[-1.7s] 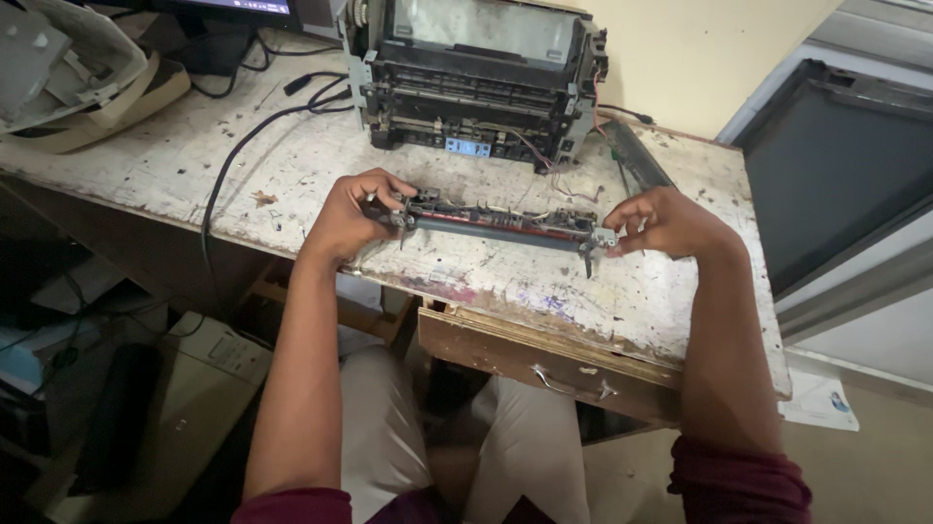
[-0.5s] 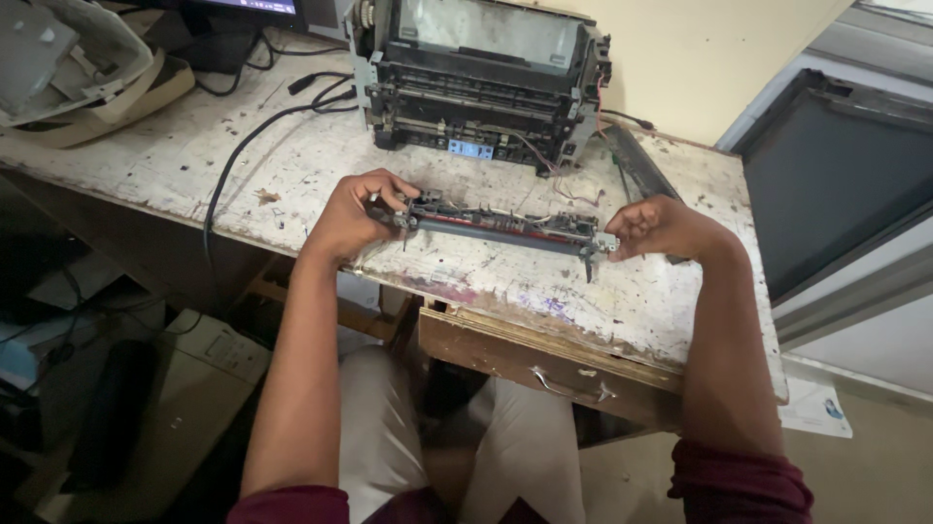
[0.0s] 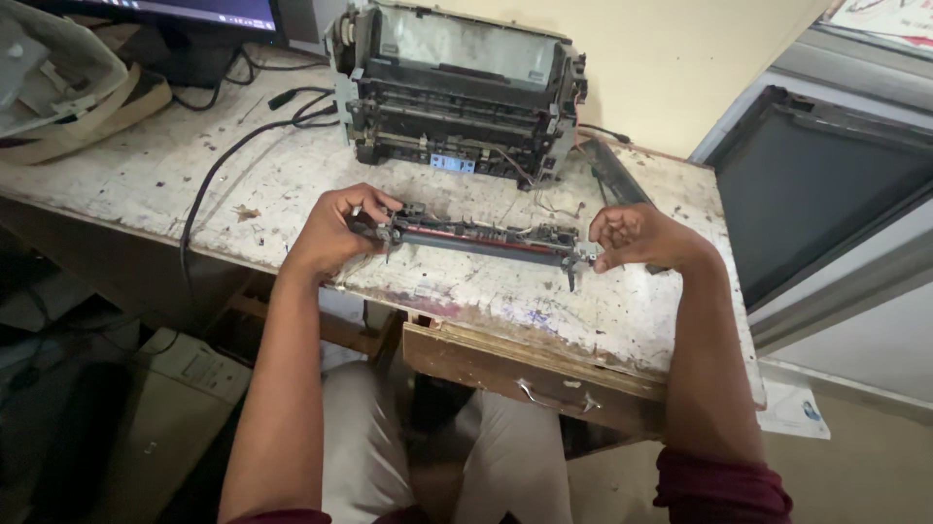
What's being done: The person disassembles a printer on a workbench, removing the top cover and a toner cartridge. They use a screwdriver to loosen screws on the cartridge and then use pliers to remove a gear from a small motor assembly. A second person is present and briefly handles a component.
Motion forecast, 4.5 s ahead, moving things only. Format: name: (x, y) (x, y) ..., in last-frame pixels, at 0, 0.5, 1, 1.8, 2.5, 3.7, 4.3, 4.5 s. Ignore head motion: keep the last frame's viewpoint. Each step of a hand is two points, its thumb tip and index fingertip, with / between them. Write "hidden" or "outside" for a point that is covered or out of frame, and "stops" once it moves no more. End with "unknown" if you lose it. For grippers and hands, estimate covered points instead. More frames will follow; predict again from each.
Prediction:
printer fuser assembly with red roller: (485, 239) (487, 235) (487, 231) (489, 234) (482, 232) (480, 224) stops
left hand: (384, 251)/(381, 225) (386, 242)/(387, 215) (390, 240)/(388, 210) (395, 233)/(386, 219) (389, 206)/(371, 230) (382, 199)/(378, 209) (389, 226)/(381, 196) (389, 227)/(387, 197)
right hand: (597, 270)/(595, 248) (597, 264)/(606, 248) (595, 256)/(602, 240) (590, 264)/(587, 239) (588, 259)/(578, 232) (570, 247)/(562, 210) (570, 226)/(567, 212) (576, 220)/(566, 209)

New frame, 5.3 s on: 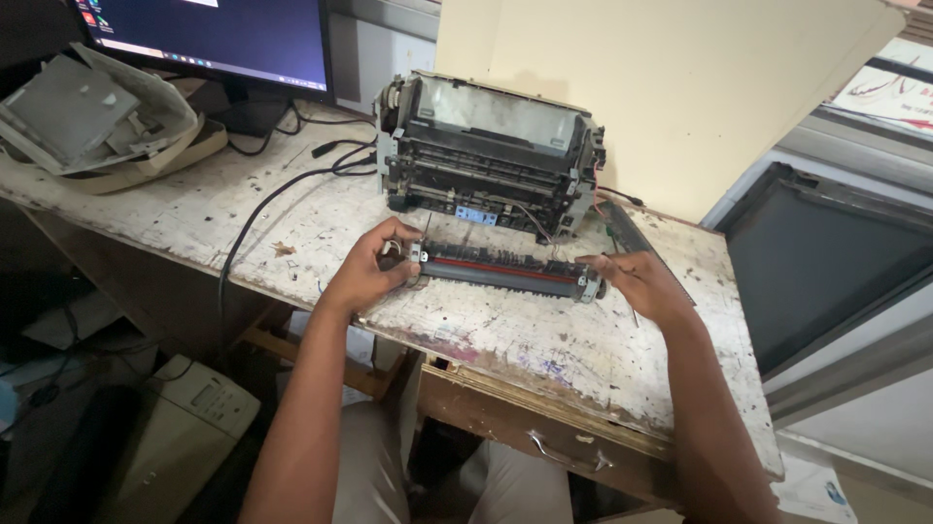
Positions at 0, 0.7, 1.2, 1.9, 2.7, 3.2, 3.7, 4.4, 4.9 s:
left hand: (420, 270)/(416, 243) (420, 274)/(420, 246) (421, 265)/(426, 227) (424, 260)/(426, 217) (416, 251)/(426, 219) (416, 251)/(429, 224) (418, 249)/(432, 232) (419, 254)/(430, 241) (405, 275)/(425, 253)
right hand: (595, 262)/(591, 274) (601, 243)/(590, 268) (594, 256)/(581, 258) (581, 311)/(567, 261) (582, 310)/(568, 262) (583, 308)/(569, 262) (587, 297)/(580, 251) (594, 291)/(581, 260) (592, 312)/(581, 259)

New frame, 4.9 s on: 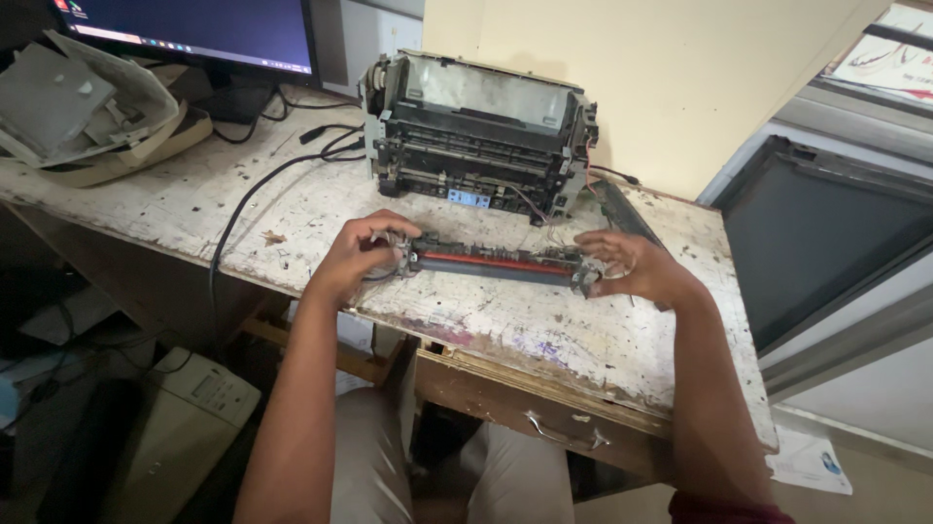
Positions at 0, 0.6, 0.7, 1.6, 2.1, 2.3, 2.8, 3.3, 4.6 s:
printer fuser assembly with red roller: (497, 262) (497, 262) (497, 262) (496, 264) (491, 250) (492, 249) (491, 251) (483, 255) (471, 260)
left hand: (396, 260)/(416, 237) (394, 259)/(413, 238) (394, 258)/(412, 237) (394, 254)/(409, 233) (405, 233)/(407, 222) (406, 236)/(405, 218) (397, 230)/(400, 211) (292, 213)/(286, 210) (554, 322)/(563, 264)
right hand: (588, 293)/(576, 240) (594, 299)/(598, 273) (595, 298)/(594, 269) (596, 293)/(600, 263) (595, 274)/(593, 272) (597, 276)/(593, 263) (625, 259)/(627, 248) (646, 250)/(652, 243) (629, 262)/(614, 249)

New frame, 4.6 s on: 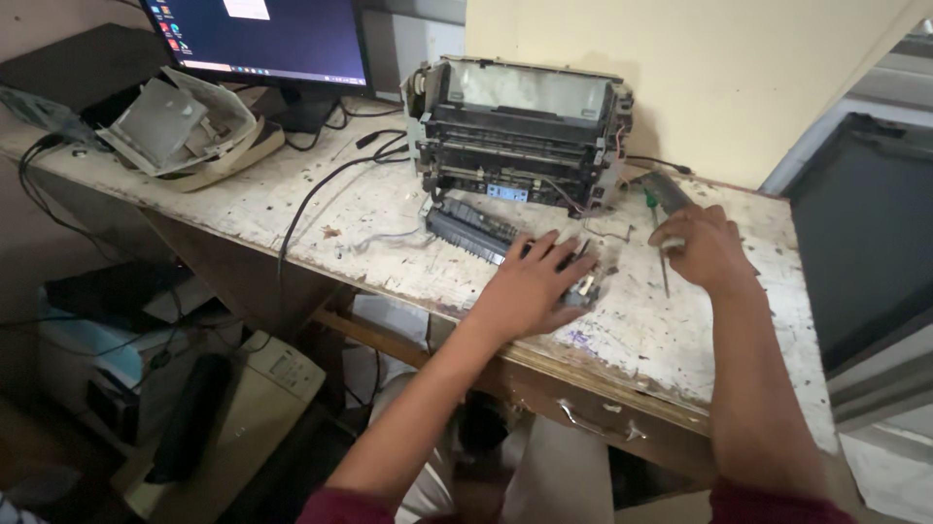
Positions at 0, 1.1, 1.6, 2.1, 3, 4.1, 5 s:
wooden drawer with metal handle: (576, 403) (594, 416) outside outside outside outside (597, 420)
green-handled pliers: hidden hidden (636, 453) (636, 453) (660, 463) (501, 446) (549, 350)
left hand: (585, 310)/(594, 253) (622, 499)/(619, 463) outside (561, 503)/(578, 487) (636, 520)/(640, 519) (573, 519)/(592, 488) (612, 392)/(627, 381)
right hand: (671, 257)/(656, 243) (622, 237)/(628, 241) unknown

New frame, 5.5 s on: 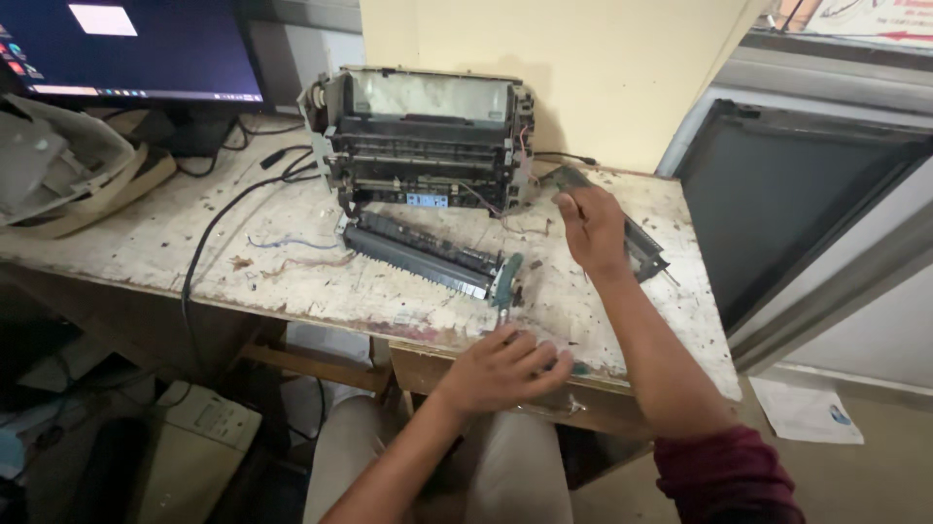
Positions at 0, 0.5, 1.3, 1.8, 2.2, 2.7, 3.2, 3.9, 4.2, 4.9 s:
printer fuser assembly with red roller: (426, 256) (426, 256) (426, 256) (427, 248) (435, 246) (394, 242) (314, 188) (337, 191) stops
green-handled pliers: (504, 298) (512, 204) (510, 206) (594, 186) (595, 188) (495, 222) (474, 257) (394, 222) (408, 223) (395, 219)
left hand: (543, 365)/(564, 352) (532, 279)/(554, 263) (513, 281)/(529, 267) (508, 302)/(513, 242) (502, 295)/(521, 238) (454, 295)/(430, 217) (278, 190)/(319, 135) (308, 198)/(349, 152) (308, 193)/(348, 152) (312, 207)/(350, 159)
right hand: (559, 196)/(566, 205) (553, 242)/(581, 161) (519, 261)/(517, 178) (565, 191)/(588, 160) (574, 190)/(579, 174) (482, 255)/(472, 208) (465, 275)/(460, 239) (364, 239)/(373, 189) (383, 239)/(390, 194) (372, 237)/(372, 181)

